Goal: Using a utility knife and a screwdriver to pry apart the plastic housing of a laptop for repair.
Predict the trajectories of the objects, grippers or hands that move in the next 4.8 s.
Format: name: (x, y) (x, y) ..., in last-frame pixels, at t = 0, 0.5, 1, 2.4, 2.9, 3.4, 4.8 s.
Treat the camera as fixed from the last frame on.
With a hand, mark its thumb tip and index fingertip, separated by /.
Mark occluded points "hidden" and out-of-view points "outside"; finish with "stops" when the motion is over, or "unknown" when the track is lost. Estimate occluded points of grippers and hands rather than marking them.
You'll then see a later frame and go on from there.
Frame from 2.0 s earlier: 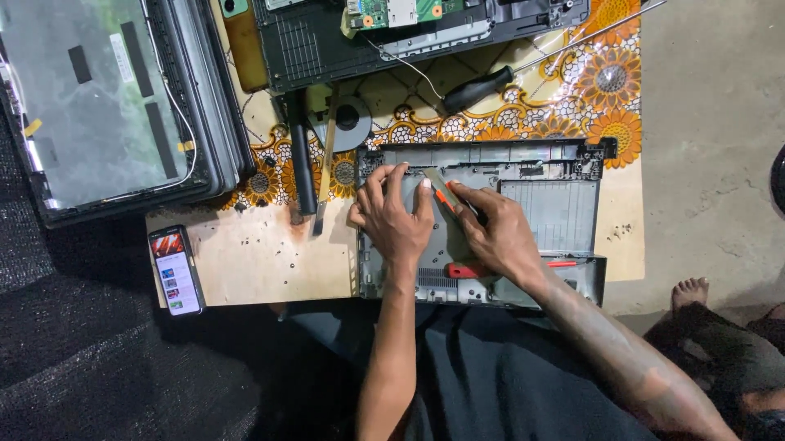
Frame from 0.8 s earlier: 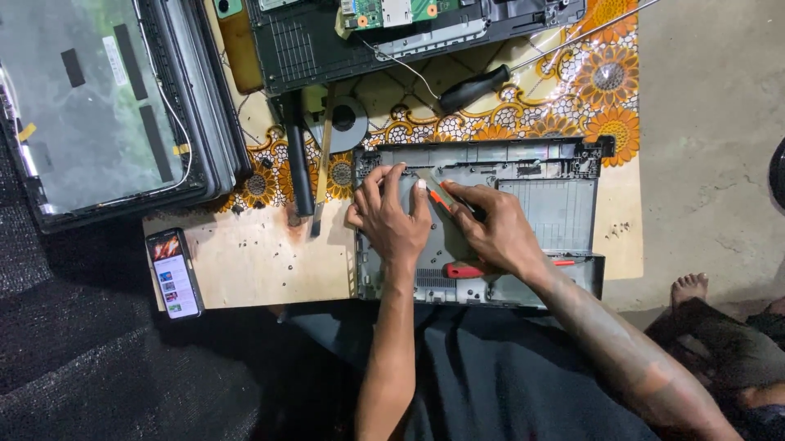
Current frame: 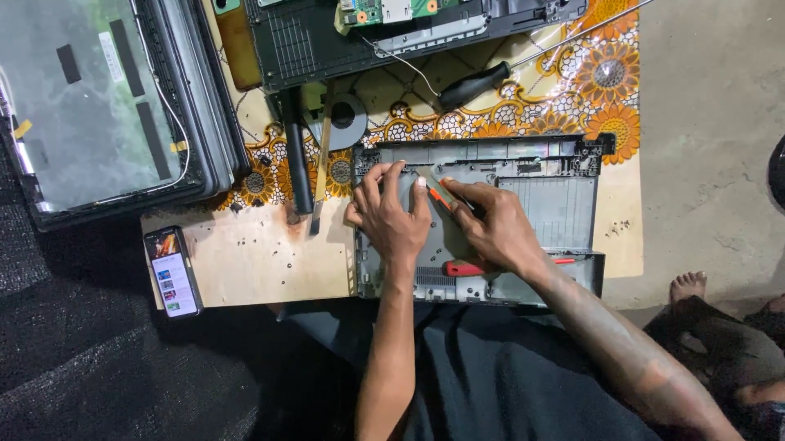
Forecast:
orange and black utility knife: (454, 206) (455, 206) (454, 203) (454, 206) (451, 209) (453, 210) (472, 217)
right hand: (453, 203)/(442, 182) (457, 205)/(448, 185) (455, 202)/(445, 186) (455, 208)/(446, 189) (453, 208)/(443, 189) (457, 213)/(448, 196) (473, 216)/(462, 196)

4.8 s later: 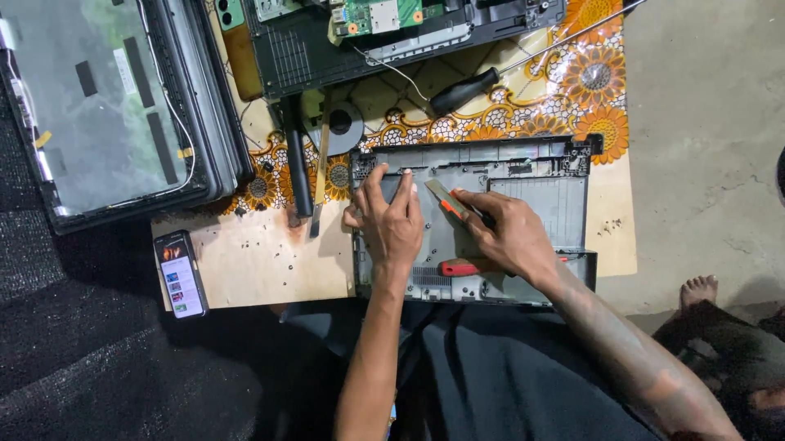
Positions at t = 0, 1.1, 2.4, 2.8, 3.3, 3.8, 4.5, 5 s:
left hand: (407, 190)/(410, 178) (406, 183)/(406, 185) (383, 193)/(386, 203) (285, 325)/(294, 324) (304, 331)/(298, 329) (400, 183)/(395, 178) (404, 190)/(401, 192) (315, 263)/(316, 266)
right hand: (465, 215)/(454, 196) (469, 215)/(457, 197) (469, 213)/(456, 195) (468, 220)/(462, 193) (469, 229)/(468, 196) (467, 226)/(466, 202) (462, 228)/(462, 205) (439, 209)/(431, 192)

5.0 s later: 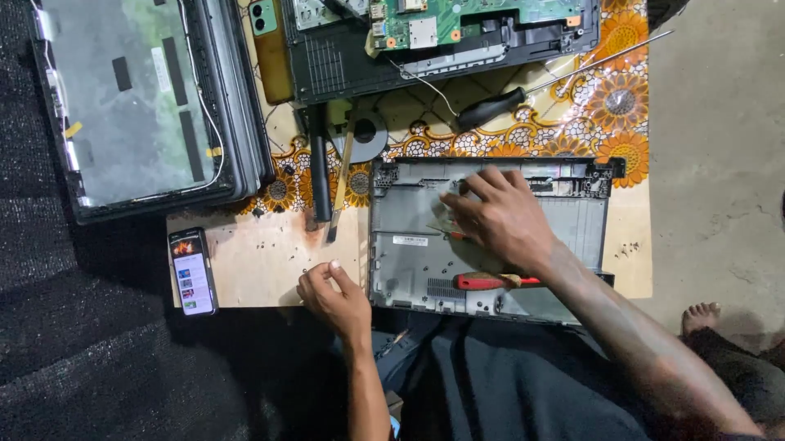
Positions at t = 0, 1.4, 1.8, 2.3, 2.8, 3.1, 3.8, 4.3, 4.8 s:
left hand: (329, 264)/(331, 268) (363, 259)/(366, 254) stops
right hand: (457, 219)/(450, 201) (453, 197)/(431, 195) (447, 197)/(425, 194) (450, 193)/(427, 190) (444, 197)/(428, 194) (445, 200)/(427, 192) (457, 204)/(432, 185) (456, 207)/(429, 189) (459, 207)/(428, 190)

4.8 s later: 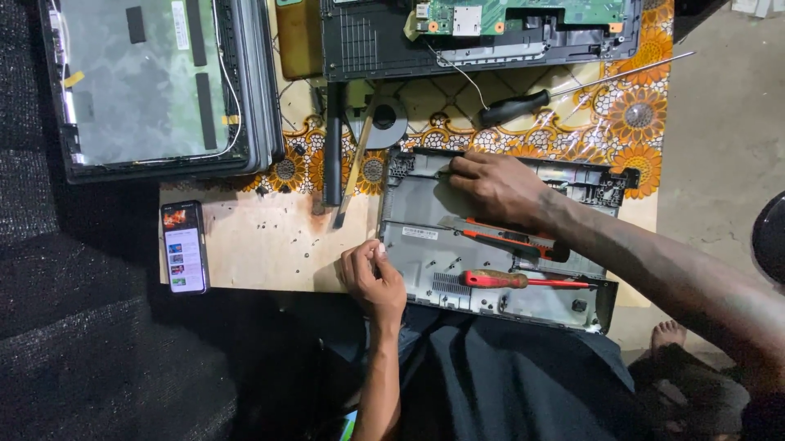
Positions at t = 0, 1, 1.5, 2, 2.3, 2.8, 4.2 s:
right hand: (475, 202)/(446, 183) (458, 182)/(446, 174) (475, 190)/(464, 182) (471, 189)/(452, 184) (471, 189)/(453, 188) (473, 200)/(453, 179) (456, 187)/(454, 177)

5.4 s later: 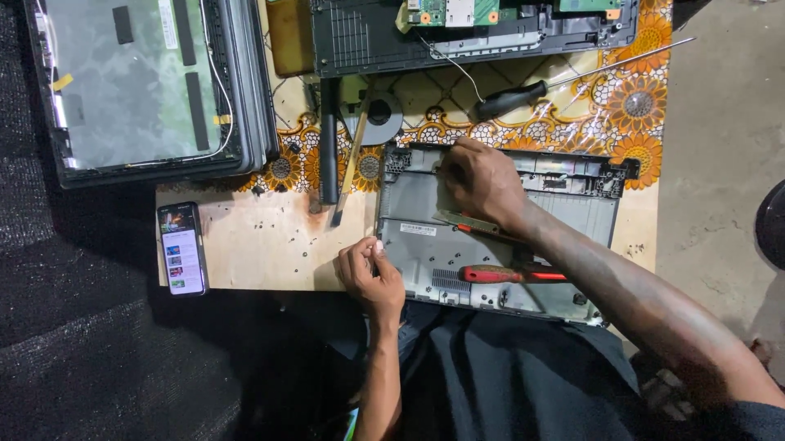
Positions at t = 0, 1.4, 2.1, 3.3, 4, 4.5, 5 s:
right hand: (449, 181)/(450, 173) (458, 186)/(445, 185) (468, 193)/(447, 183) (465, 193)/(448, 179) (460, 202)/(465, 196) (461, 206)/(475, 206) (457, 201)/(463, 196)

